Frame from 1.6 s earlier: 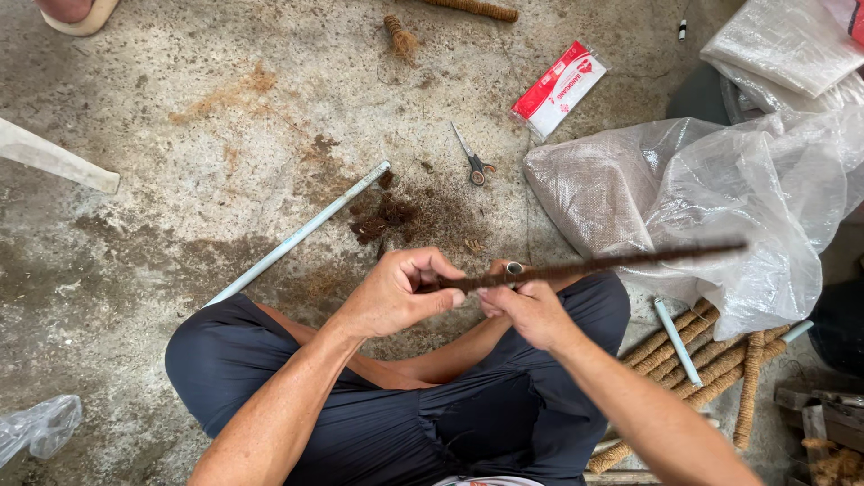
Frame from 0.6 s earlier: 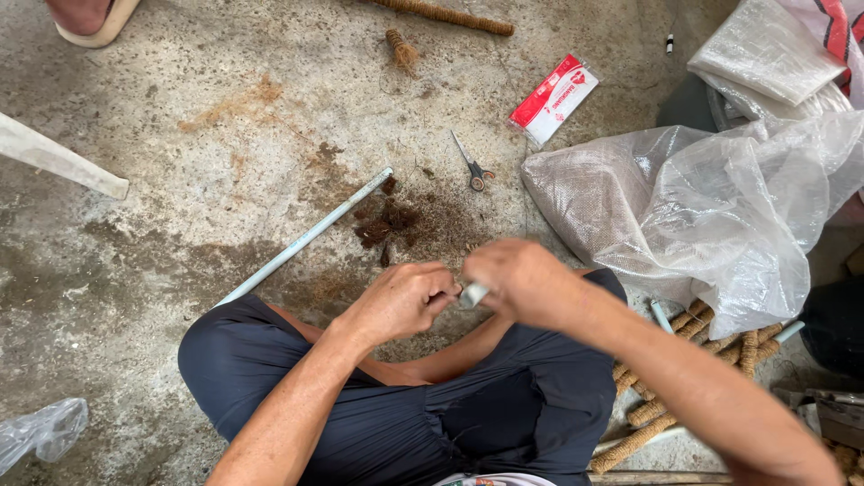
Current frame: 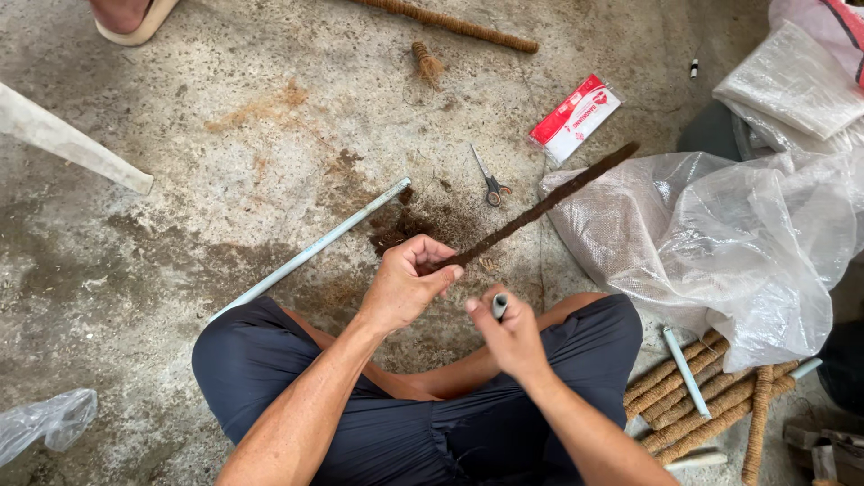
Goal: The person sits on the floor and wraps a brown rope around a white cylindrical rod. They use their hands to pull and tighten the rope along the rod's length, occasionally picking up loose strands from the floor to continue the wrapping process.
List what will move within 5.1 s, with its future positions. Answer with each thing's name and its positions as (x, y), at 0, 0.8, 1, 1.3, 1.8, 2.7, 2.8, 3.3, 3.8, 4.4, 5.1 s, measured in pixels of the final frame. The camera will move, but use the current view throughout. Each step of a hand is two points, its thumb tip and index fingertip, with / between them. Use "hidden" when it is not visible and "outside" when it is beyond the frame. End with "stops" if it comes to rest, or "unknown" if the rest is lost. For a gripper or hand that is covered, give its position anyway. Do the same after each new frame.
stick wrapped in brown fiber: (524, 219) (559, 382) (572, 271) (517, 206) (506, 214) (553, 250) (525, 218) (534, 223) (542, 227) (499, 185) (494, 181)
short white pipe spool with black thread: (499, 306) (494, 300) (509, 278) (486, 304) (467, 344) (505, 278) (495, 289) (446, 313) (502, 267) (477, 258) (484, 249)
left hand: (461, 268)/(457, 258) (457, 349)/(454, 342) (455, 311)/(455, 302) (447, 273)/(449, 265) (438, 258)/(436, 250) (447, 292)/(447, 289) (444, 271)/(440, 266) (428, 290)/(440, 299) (460, 281)/(456, 273) (451, 249)/(437, 238) (453, 265)/(451, 243)
right hand: (469, 305)/(485, 320) (482, 319)/(499, 306) (478, 306)/(498, 310) (455, 300)/(475, 309) (459, 336)/(468, 334) (481, 288)/(498, 294) (466, 290)/(482, 307) (448, 306)/(460, 298) (477, 278)/(478, 280) (474, 241)/(471, 253) (462, 244)/(463, 244)

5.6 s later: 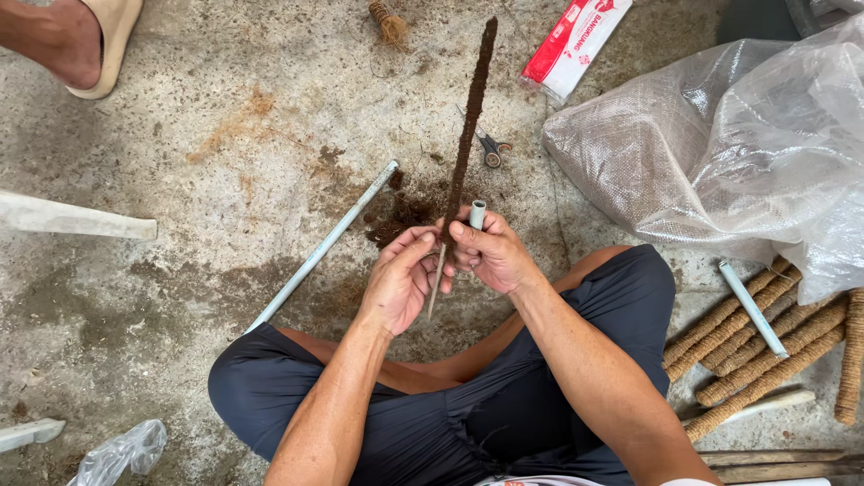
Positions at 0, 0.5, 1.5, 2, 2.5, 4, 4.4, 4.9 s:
stick wrapped in brown fiber: (462, 159) (460, 151) (492, 159) (447, 146) (487, 158) (410, 140) (401, 133) (424, 137)
short white pipe spool with black thread: (477, 223) (472, 217) (474, 225) (475, 229) (475, 214) (430, 261) (486, 241) (499, 246)
left hand: (427, 234)/(443, 230) (432, 240)/(436, 243) (450, 255)/(438, 209) (425, 235)/(395, 191) (436, 246)/(428, 198) (391, 223)/(352, 183) (392, 218)/(377, 189) (405, 232)/(406, 213)
right hand: (458, 227)/(448, 227) (458, 222)/(451, 217) (466, 196)/(463, 219) (479, 216)/(470, 210) (485, 212)/(486, 201) (437, 281)/(436, 211) (457, 256)/(479, 249) (457, 235)/(470, 232)

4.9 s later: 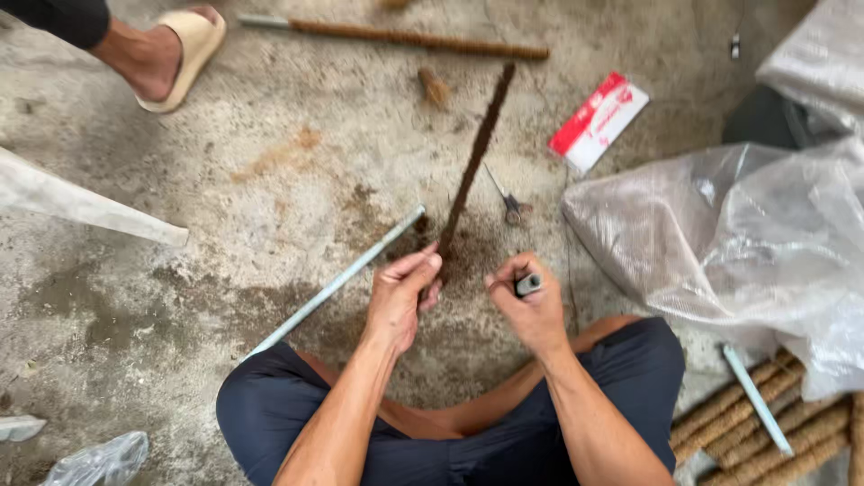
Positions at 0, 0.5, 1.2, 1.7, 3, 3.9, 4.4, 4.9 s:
stick wrapped in brown fiber: (468, 175) (516, 203) (498, 189) (499, 206) (518, 196) (574, 189) (575, 190) (570, 197)
short white pipe spool with black thread: (527, 285) (498, 279) (509, 275) (482, 301) (517, 275) (556, 264) (556, 266) (557, 272)
left hand: (439, 260)/(439, 243) (457, 267)/(462, 257) (453, 264)/(460, 244) (450, 262)/(450, 248) (472, 270)/(474, 257) (393, 243)/(393, 233) (398, 270)/(402, 249) (407, 244)/(409, 243)
right hand: (488, 269)/(501, 268) (471, 270)/(481, 276) (476, 260)/(496, 293) (457, 283)/(478, 306) (509, 243)/(496, 244) (534, 233)/(527, 228) (536, 233)/(529, 230) (536, 240)/(528, 238)

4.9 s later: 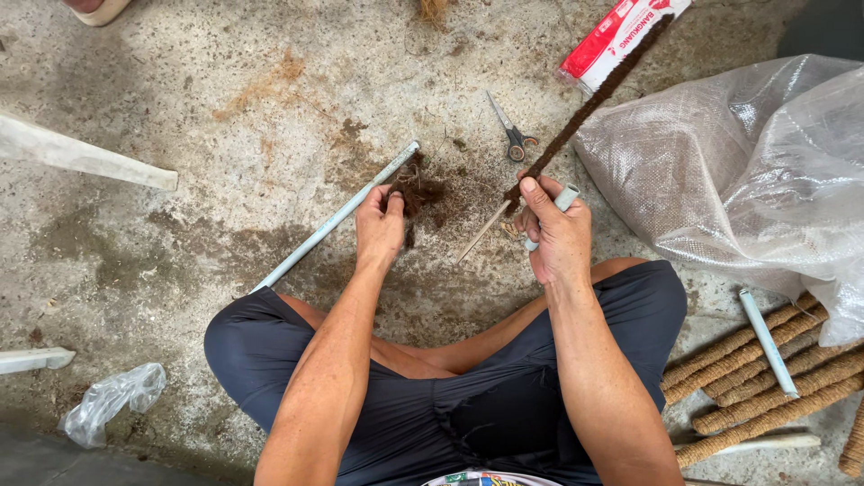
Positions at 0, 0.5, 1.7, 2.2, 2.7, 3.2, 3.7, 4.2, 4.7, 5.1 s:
stick wrapped in brown fiber: (567, 132) (498, 140) (520, 148) (507, 146) (549, 119) (547, 125) (537, 122) (511, 127) (486, 144) (488, 148)
short white pipe spool with black thread: (551, 217) (511, 213) (522, 223) (512, 224) (536, 202) (540, 201) (534, 200) (518, 208) (505, 210) (509, 209)
clump of loose brown fiber: (423, 196) (423, 196) (423, 196) (423, 196) (423, 196) (423, 196) (426, 201) (443, 201) (442, 202) (436, 193)
small tuft of brown fiber: hidden hidden hidden hidden (430, 196) (363, 154) (365, 214) stops
left hand: (397, 193)/(400, 192) (421, 191)/(416, 199) (413, 196)/(397, 165) (458, 202)/(459, 187) (440, 190)/(445, 189) (361, 165)/(362, 162) (418, 221)/(415, 206) (433, 207)/(429, 209) (437, 202)/(429, 202) (433, 191)/(432, 186)
right hand: (528, 183)/(520, 181) (476, 209)/(469, 201) (506, 194)/(491, 191) (485, 202)/(475, 203) (505, 183)/(494, 171) (508, 181)/(499, 172) (501, 183)/(491, 178) (482, 200)/(474, 188) (472, 207)/(474, 198) (475, 205)/(476, 205)

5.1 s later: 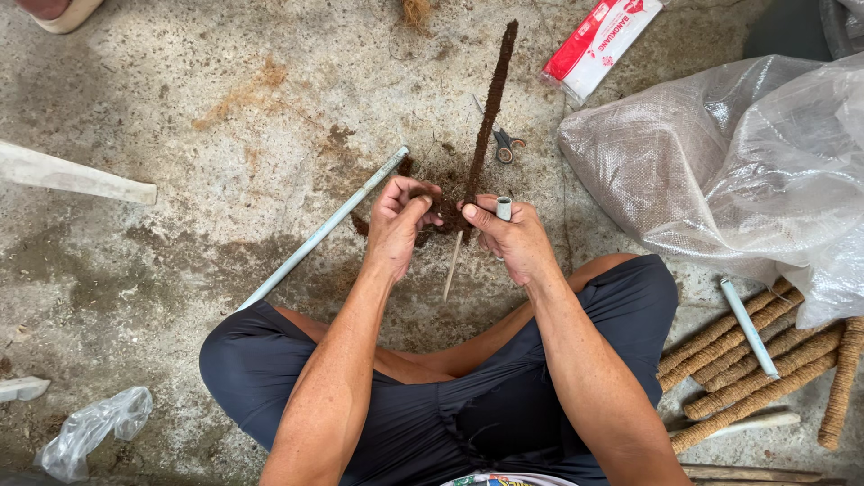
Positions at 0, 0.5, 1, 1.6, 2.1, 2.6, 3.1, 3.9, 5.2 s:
stick wrapped in brown fiber: (481, 151) (487, 148) (486, 154) (469, 154) (472, 160) (487, 153) (491, 145) (512, 144) (541, 134)
short white pipe spool with black thread: (504, 212) (507, 211) (508, 223) (500, 217) (507, 217) (514, 213) (507, 218) (521, 221) (527, 219)
clump of loose brown fiber: (431, 198) (444, 200) (436, 198) (430, 196) (392, 184) (370, 176) (446, 200) (459, 211) (442, 223)
left hand: (427, 196)/(426, 192) (435, 202)/(428, 181) (424, 193)/(419, 172) (421, 192)/(415, 169) (375, 176)/(367, 160) (369, 173)/(366, 163) (438, 198)/(432, 185) (448, 226)/(463, 191) (475, 226)/(474, 192)
right hand: (470, 209)/(470, 209) (473, 207)/(469, 209) (476, 206)/(466, 202) (465, 218)/(459, 211) (471, 214)/(469, 209) (483, 209)/(482, 198) (473, 213)/(464, 195) (494, 197)/(483, 196) (502, 190)/(494, 187)

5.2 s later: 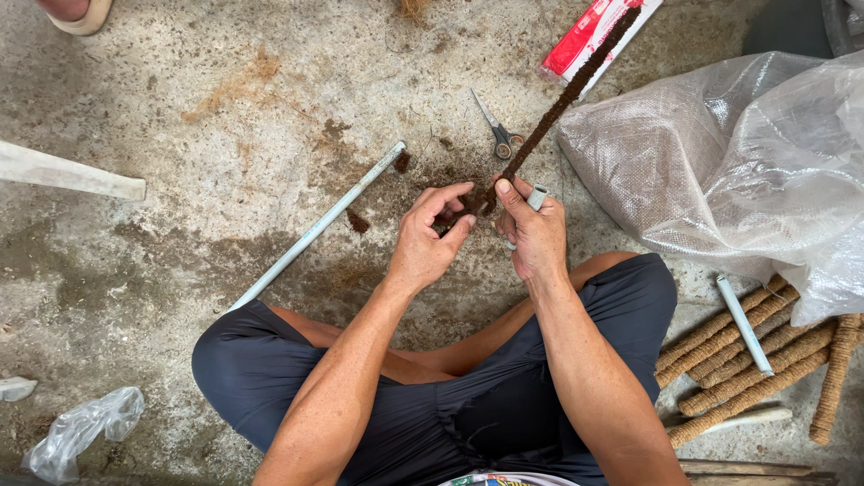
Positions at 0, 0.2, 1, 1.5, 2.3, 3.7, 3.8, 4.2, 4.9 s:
stick wrapped in brown fiber: (543, 128) (541, 129) (546, 128) (543, 131) (547, 124) (534, 130) (531, 130) (525, 131) (518, 131)
clump of loose brown fiber: (445, 220) (446, 219) (441, 207) (444, 190) (428, 209) (459, 230) (455, 226) (453, 223) (464, 221)
left hand: (474, 222)/(473, 187) (463, 219)/(474, 184) (440, 198)/(446, 184) (451, 201)/(452, 186) (442, 201)/(442, 195) (479, 227)/(476, 208) (477, 220)/(476, 208) (478, 223)/(473, 215) (477, 226)/(476, 206)

